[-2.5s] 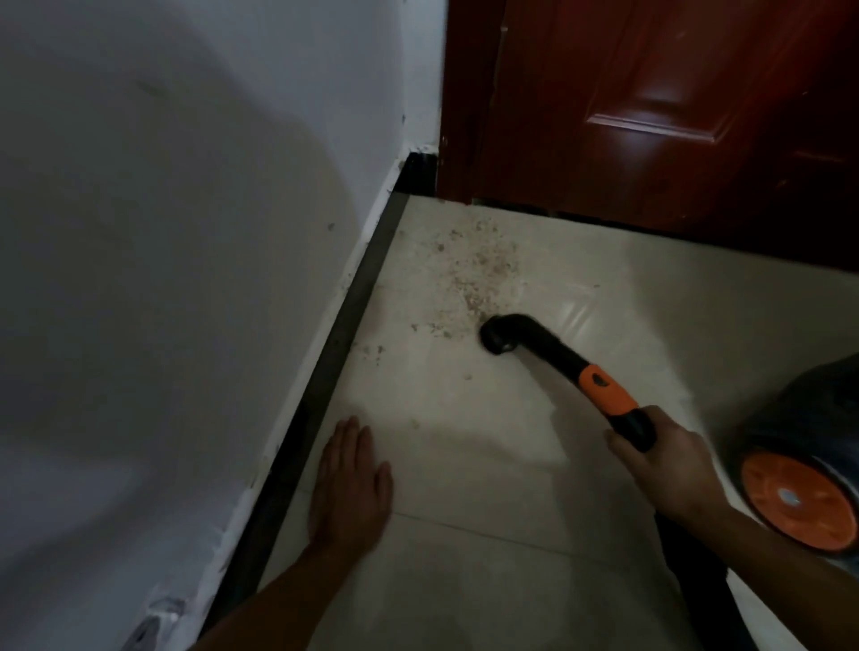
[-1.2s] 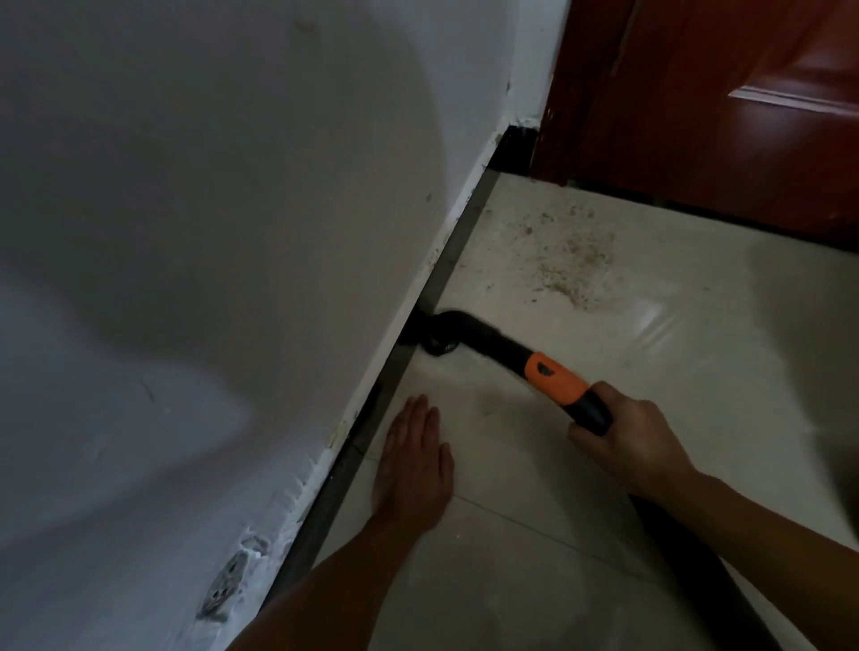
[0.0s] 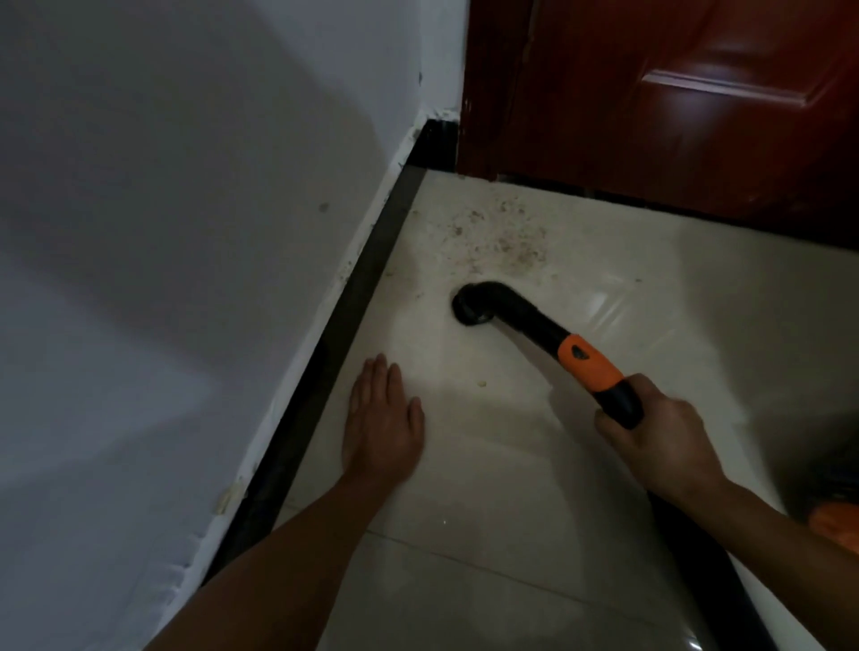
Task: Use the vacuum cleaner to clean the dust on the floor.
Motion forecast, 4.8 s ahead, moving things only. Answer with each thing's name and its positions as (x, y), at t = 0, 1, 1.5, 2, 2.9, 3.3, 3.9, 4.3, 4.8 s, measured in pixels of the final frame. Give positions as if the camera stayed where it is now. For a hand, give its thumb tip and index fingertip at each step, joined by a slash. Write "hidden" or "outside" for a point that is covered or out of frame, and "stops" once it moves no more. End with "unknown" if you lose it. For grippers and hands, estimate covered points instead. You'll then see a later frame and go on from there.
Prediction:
black vacuum hose with orange-collared nozzle: (617, 400) (514, 357) (653, 353) (583, 313) (523, 319) (670, 357) (586, 271) (504, 262) (484, 233)
left hand: (411, 400)/(388, 373) (406, 400)/(387, 378) (407, 398)/(388, 376) (409, 397)/(390, 372) (406, 399)/(389, 376) (404, 398)/(388, 385) (423, 374)/(401, 354) stops
right hand: (599, 417)/(613, 403) (502, 376)/(518, 359) (637, 373)/(658, 363) (570, 331)/(590, 320) (516, 345)/(526, 325) (654, 375)/(675, 359) (573, 283)/(595, 278) (493, 282)/(498, 267) (495, 250)/(498, 223)

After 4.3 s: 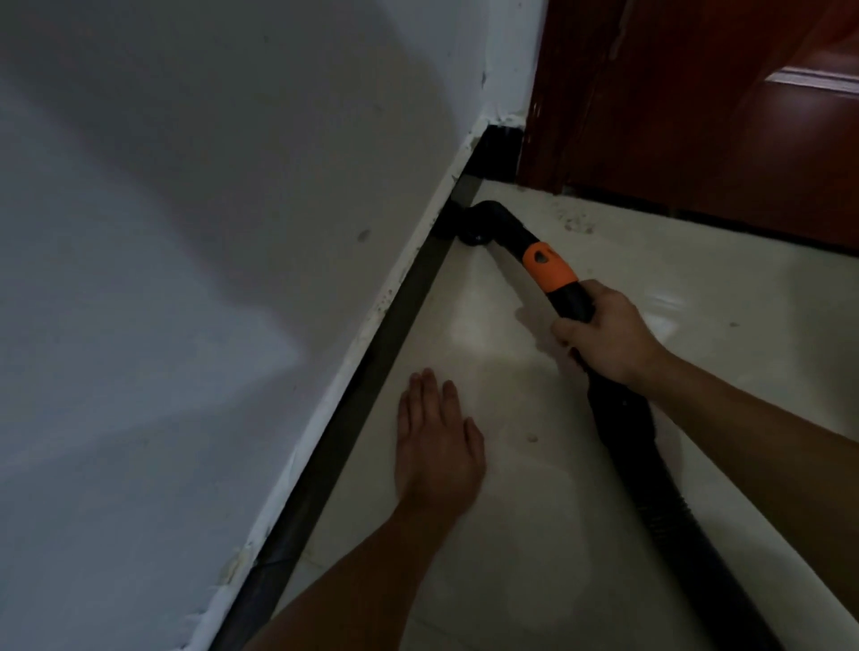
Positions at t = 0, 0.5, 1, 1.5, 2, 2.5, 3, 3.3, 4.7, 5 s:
black vacuum hose with orange-collared nozzle: (570, 301) (547, 262) (738, 295) (680, 289) (585, 301) (767, 327) (846, 452) outside (748, 600) (677, 484)
left hand: (467, 419)/(443, 392) (464, 420)/(443, 392) (463, 420)/(439, 390) (464, 420)/(440, 390) (463, 420)/(440, 391) (462, 421)/(438, 391) (463, 423)/(436, 393) (464, 433)/(438, 404) (427, 571)/(409, 519) (423, 560)/(408, 509)
right hand: (556, 323)/(563, 305) (559, 283)/(565, 251) (711, 319)/(739, 300) (654, 310)/(658, 304) (570, 329)/(575, 316) (740, 355)/(755, 343) (804, 479)/(824, 464) outside (719, 628)/(737, 622) (643, 511)/(658, 493)

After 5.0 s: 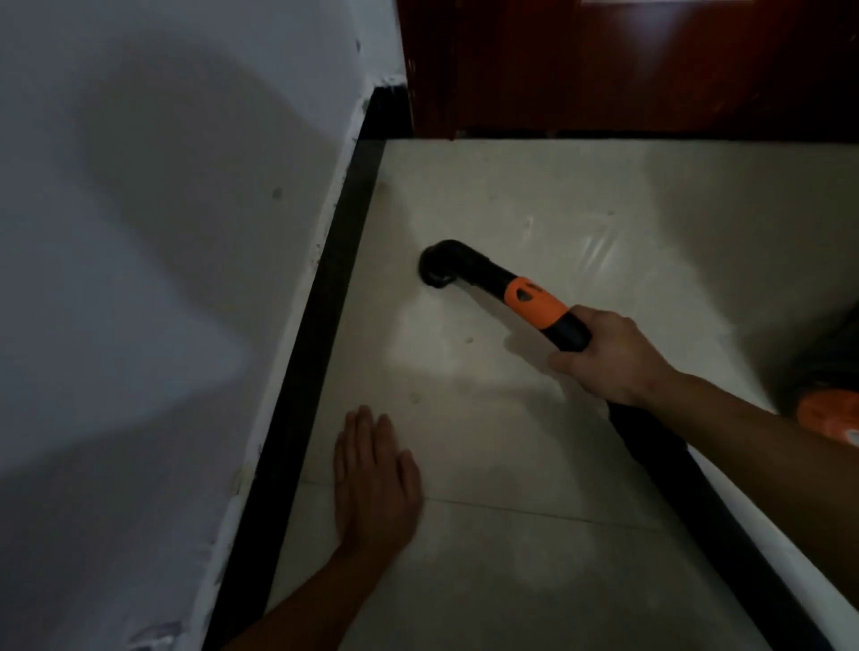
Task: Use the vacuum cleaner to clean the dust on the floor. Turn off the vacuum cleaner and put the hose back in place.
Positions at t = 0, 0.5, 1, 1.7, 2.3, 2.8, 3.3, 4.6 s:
black vacuum hose with orange-collared nozzle: (568, 332) outside hidden hidden hidden hidden hidden hidden
left hand: (399, 455)/(380, 425) (433, 570)/(413, 538) unknown
right hand: (549, 359)/(557, 342) outside unknown

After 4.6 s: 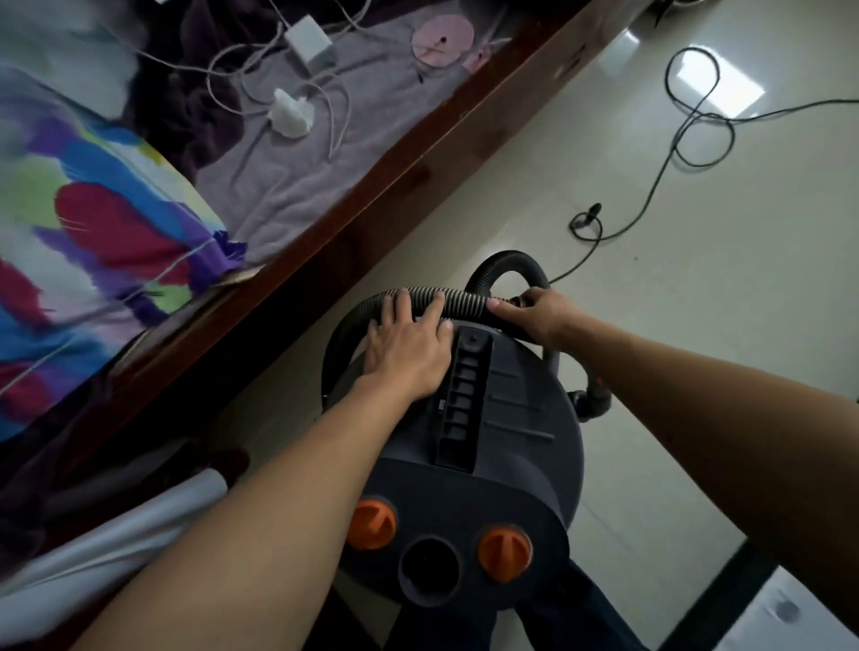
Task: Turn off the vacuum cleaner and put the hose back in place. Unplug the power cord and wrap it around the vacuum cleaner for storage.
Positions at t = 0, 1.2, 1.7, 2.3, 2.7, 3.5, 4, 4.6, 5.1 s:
black vacuum hose with orange-collared nozzle: (483, 309) (497, 331) stops
left hand: (445, 318)/(435, 287) (373, 543)/(349, 530) (370, 534)/(349, 547) (392, 577)/(371, 544) outside/(820, 473) outside outside outside outside
right hand: (482, 298)/(515, 313) (474, 522)/(481, 449) (468, 517)/(479, 444) (540, 560)/(546, 489) outside outside outside outside outside

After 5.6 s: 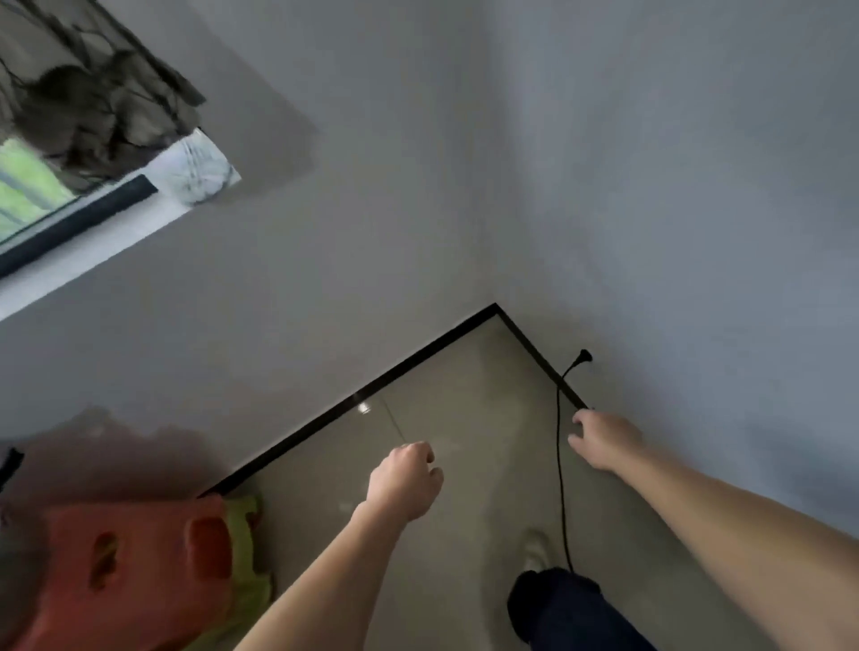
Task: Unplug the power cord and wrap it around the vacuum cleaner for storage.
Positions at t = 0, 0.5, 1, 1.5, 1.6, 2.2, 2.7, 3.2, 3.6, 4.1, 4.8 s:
black power cord with plug: (560, 463) (560, 463) (547, 433) (555, 398) (553, 401) (563, 405) (577, 537) outside outside outside outside
left hand: (437, 464)/(430, 453) (480, 352)/(478, 354) (490, 349)/(490, 350) (497, 353)/(497, 353) (506, 352)/(508, 352) (556, 378)/(558, 378) (540, 368)/(547, 378) (737, 536)/(675, 512) outside outside outside
right hand: (570, 432)/(576, 420) (575, 365)/(576, 374) (566, 365)/(567, 377) (548, 392)/(544, 404) (545, 400)/(544, 406) (562, 409)/(561, 420) (530, 617)/(514, 617) outside outside outside outside

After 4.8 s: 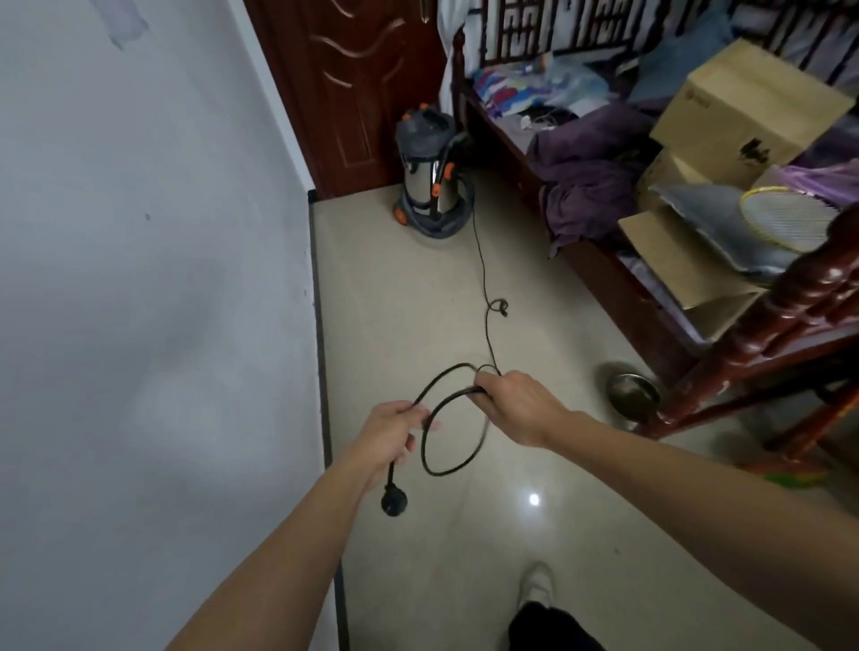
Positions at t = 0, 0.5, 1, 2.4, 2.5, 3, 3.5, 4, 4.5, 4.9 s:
black power cord with plug: (446, 400) (433, 306) (413, 315) (393, 247) (381, 225) (401, 200) (425, 160) (372, 126) (428, 109) (400, 78)
left hand: (423, 413)/(433, 425) (349, 267)/(334, 291) (404, 280)/(406, 292) (351, 192)/(335, 205) (322, 172)/(310, 187) (377, 165)/(385, 184) (423, 130)/(416, 139) (354, 78)/(344, 90) (424, 110)/(425, 117) (392, 57)/(391, 73)
right hand: (470, 392)/(483, 400) (579, 346)/(588, 355) (466, 308)/(471, 314) (490, 267)/(495, 275) (509, 273)/(514, 281) (461, 201)/(468, 208) (466, 149)/(474, 153) (461, 150)/(460, 160) (458, 101)/(459, 98) (473, 144)/(474, 151)

